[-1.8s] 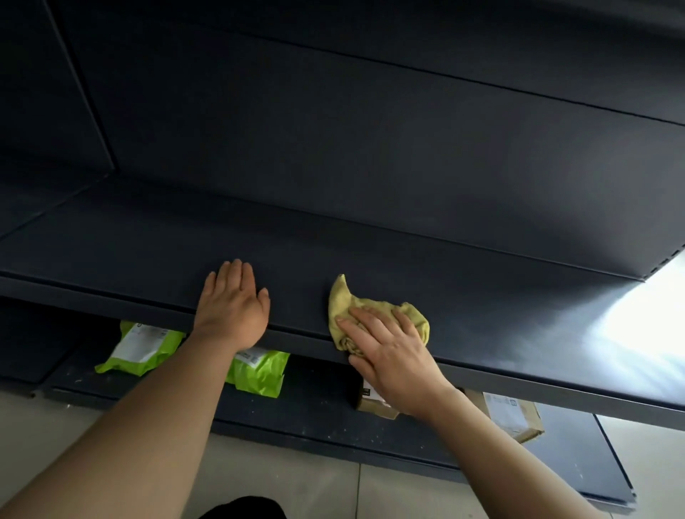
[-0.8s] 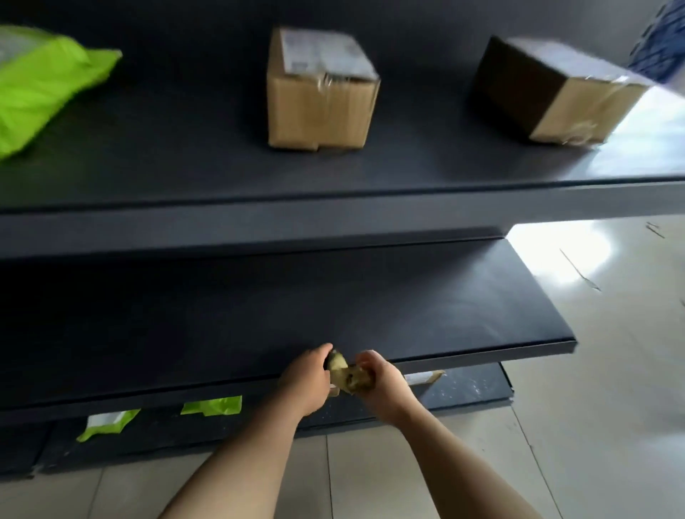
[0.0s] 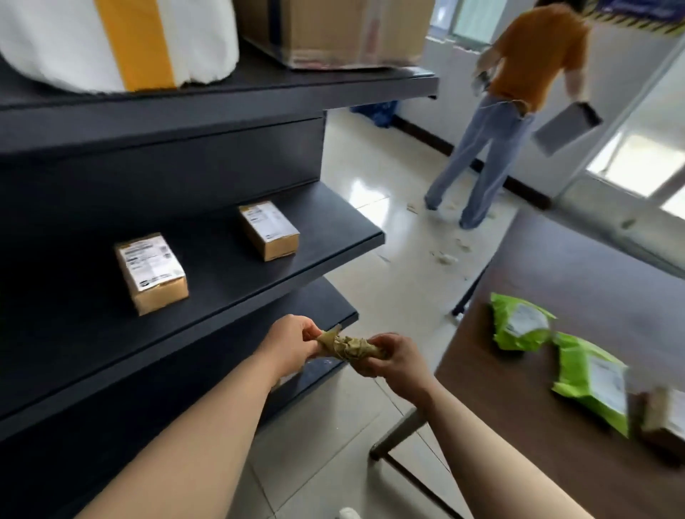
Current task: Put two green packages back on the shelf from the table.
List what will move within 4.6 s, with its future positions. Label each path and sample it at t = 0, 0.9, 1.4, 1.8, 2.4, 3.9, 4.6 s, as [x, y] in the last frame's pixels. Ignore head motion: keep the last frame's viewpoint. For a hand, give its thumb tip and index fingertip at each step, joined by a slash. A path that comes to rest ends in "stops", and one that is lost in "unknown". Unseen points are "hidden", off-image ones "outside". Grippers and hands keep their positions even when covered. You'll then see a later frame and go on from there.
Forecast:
yellow-green cloth: [349, 346] [583, 434] [556, 457] [556, 457] [556, 457] [556, 457] hidden
crumpled green package: [520, 323] [520, 323] [520, 323] [520, 323] [524, 328] [469, 340] [346, 415]
rectangular green package: [594, 381] [594, 381] [594, 381] [594, 381] [595, 385] [551, 352] [433, 360]
left hand: [326, 346]/[325, 346] [559, 413]/[566, 415] [566, 406]/[558, 398] [568, 348]/[556, 328] [531, 346]/[533, 315] [488, 373]/[480, 328] [369, 474]/[347, 416]
right hand: [357, 366]/[360, 356] [633, 467]/[632, 452] [655, 454]/[645, 435] [632, 399]/[640, 379] [590, 385]/[623, 371] [577, 379]/[582, 347] [467, 404]/[457, 360]

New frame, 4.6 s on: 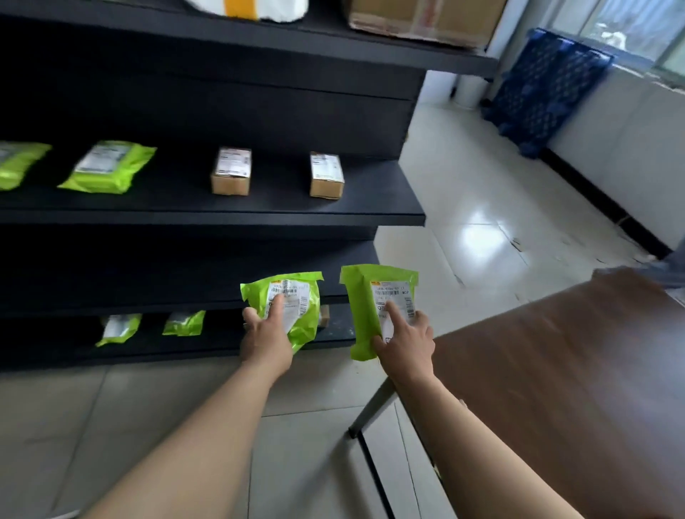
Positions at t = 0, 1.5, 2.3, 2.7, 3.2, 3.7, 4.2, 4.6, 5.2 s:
crumpled green package: [285, 306] outside [35, 284] [50, 271] [66, 271] [64, 270] [49, 265] [41, 266] [41, 266]
rectangular green package: [380, 307] [105, 277] [118, 282] [129, 270] [135, 262] [143, 268] [123, 265] stops
left hand: [270, 338]/[275, 293] outside [29, 295]/[24, 280] [54, 280]/[45, 270] [55, 285]/[55, 272] [53, 287]/[52, 269] [54, 282]/[51, 270] [53, 274]/[66, 274] [132, 256]/[153, 254]
right hand: [374, 335]/[387, 302] [92, 292]/[106, 270] [101, 292]/[118, 276] [114, 281]/[129, 267] [121, 273]/[134, 260] [126, 278]/[142, 266] [112, 275]/[131, 262] [106, 276]/[123, 264] [169, 292]/[193, 278]

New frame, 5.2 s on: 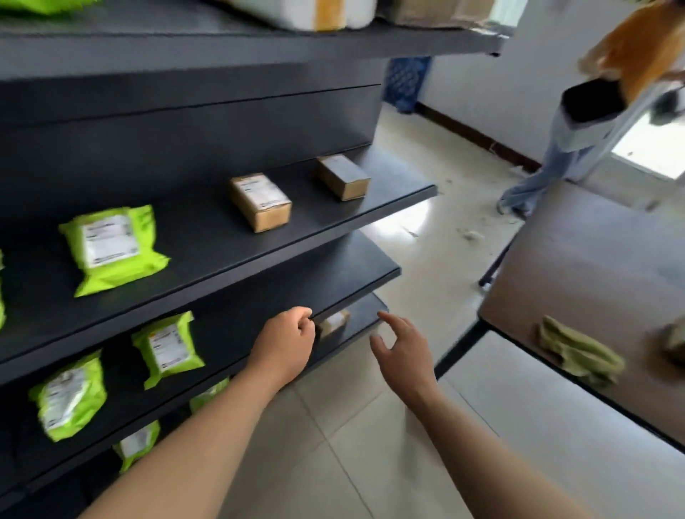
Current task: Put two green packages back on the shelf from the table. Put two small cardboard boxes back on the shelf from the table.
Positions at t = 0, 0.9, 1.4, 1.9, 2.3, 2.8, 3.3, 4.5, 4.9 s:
small cardboard box with yellow-marked label: [675, 340] [675, 340] [675, 340] [675, 340] [684, 348] [676, 349] [648, 325] [434, 323] [359, 360]
small cardboard box with white label: hidden outside outside outside outside outside outside [529, 294] [446, 305]
left hand: [305, 317]/[309, 307] outside/[684, 329] outside outside outside outside outside [502, 350]/[470, 331] [420, 378]/[382, 370]
right hand: [372, 334]/[376, 311] outside outside outside outside outside outside [546, 324]/[544, 288] [459, 336]/[453, 298]

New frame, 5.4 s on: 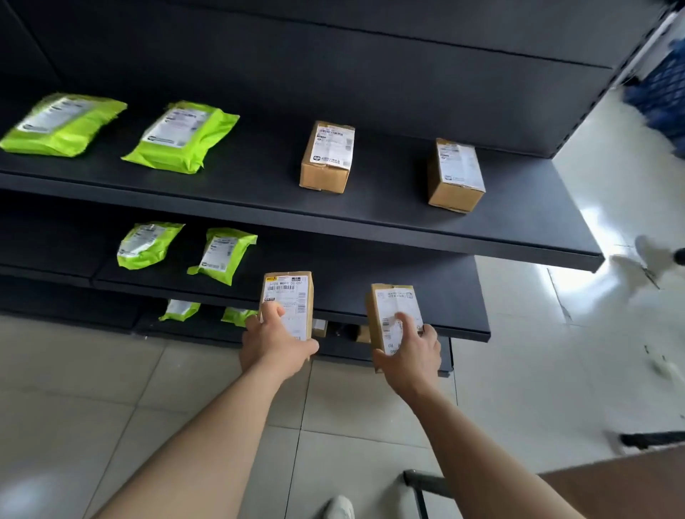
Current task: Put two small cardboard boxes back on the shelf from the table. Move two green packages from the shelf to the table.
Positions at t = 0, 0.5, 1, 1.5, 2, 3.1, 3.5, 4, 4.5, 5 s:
small cardboard box with yellow-marked label: [287, 306] [309, 286] [321, 263] [324, 265] stops
small cardboard box with white label: [395, 319] [391, 301] [395, 287] [407, 277] [407, 278] stops
left hand: [313, 344]/[281, 315] [326, 311]/[307, 288] [333, 285]/[317, 264] [334, 284]/[318, 264] [336, 283]/[319, 263] [311, 287]/[308, 290] [220, 308]/[223, 314] [10, 326]/[18, 329] outside [103, 325]/[108, 323]
right hand: [375, 347]/[396, 314] [373, 318]/[391, 296] [377, 301]/[395, 284] [388, 288]/[404, 273] [387, 288]/[403, 274] [379, 292]/[382, 278] [305, 291]/[300, 285] [137, 284]/[136, 283] [99, 305]/[99, 305] [164, 318]/[167, 315]

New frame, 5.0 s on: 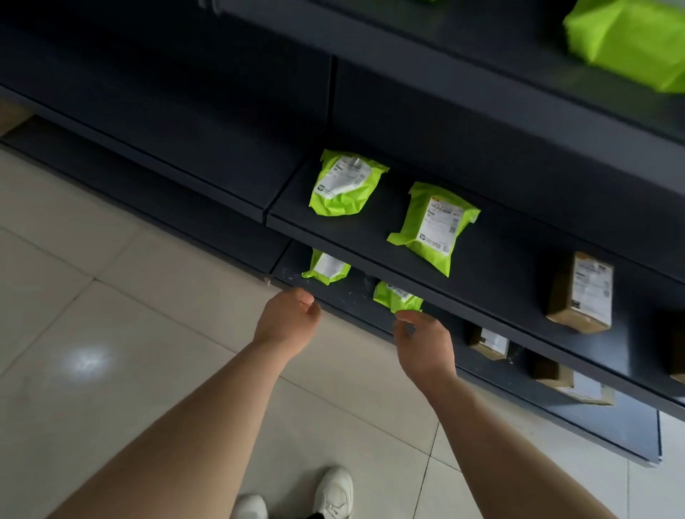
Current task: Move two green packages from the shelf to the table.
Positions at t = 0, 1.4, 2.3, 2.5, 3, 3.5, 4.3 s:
small green package: [326, 266] [334, 259] [336, 273] [331, 292] [376, 325] [679, 341] hidden
squarish green package: [398, 296] [398, 293] [395, 310] [394, 331] [464, 405] outside hidden
left hand: [312, 302]/[312, 297] [333, 270]/[329, 258] [333, 287]/[329, 278] [326, 308]/[323, 298] [363, 348]/[361, 332] [604, 372]/[614, 340] unknown
right hand: [402, 320]/[396, 311] [377, 287]/[394, 273] [385, 319]/[395, 300] [384, 342]/[393, 321] [438, 424]/[459, 390] outside unknown

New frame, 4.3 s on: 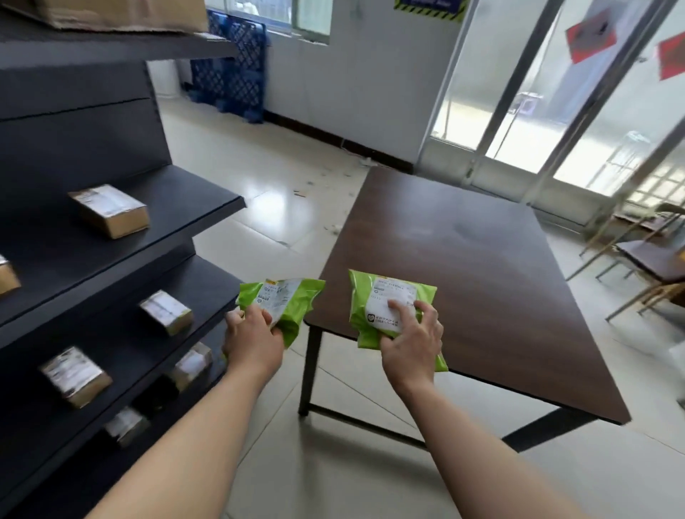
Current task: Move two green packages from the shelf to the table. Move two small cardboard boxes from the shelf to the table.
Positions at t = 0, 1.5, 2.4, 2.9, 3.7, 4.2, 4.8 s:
small green package: [278, 304] [387, 249] [389, 255] [389, 255] hidden hidden hidden
squarish green package: [394, 314] [446, 275] [451, 278] [451, 278] hidden hidden hidden
left hand: [274, 328]/[266, 320] [382, 263]/[379, 256] [367, 260]/[364, 259] [259, 338]/[265, 339] [152, 420]/[157, 420] [154, 422]/[145, 421] [151, 410]/[129, 413]
right hand: [385, 336]/[391, 300] [438, 282]/[445, 269] [401, 263]/[398, 257] [309, 305]/[302, 302] [200, 389]/[198, 386] [189, 397]/[185, 390] [174, 388]/[179, 363]

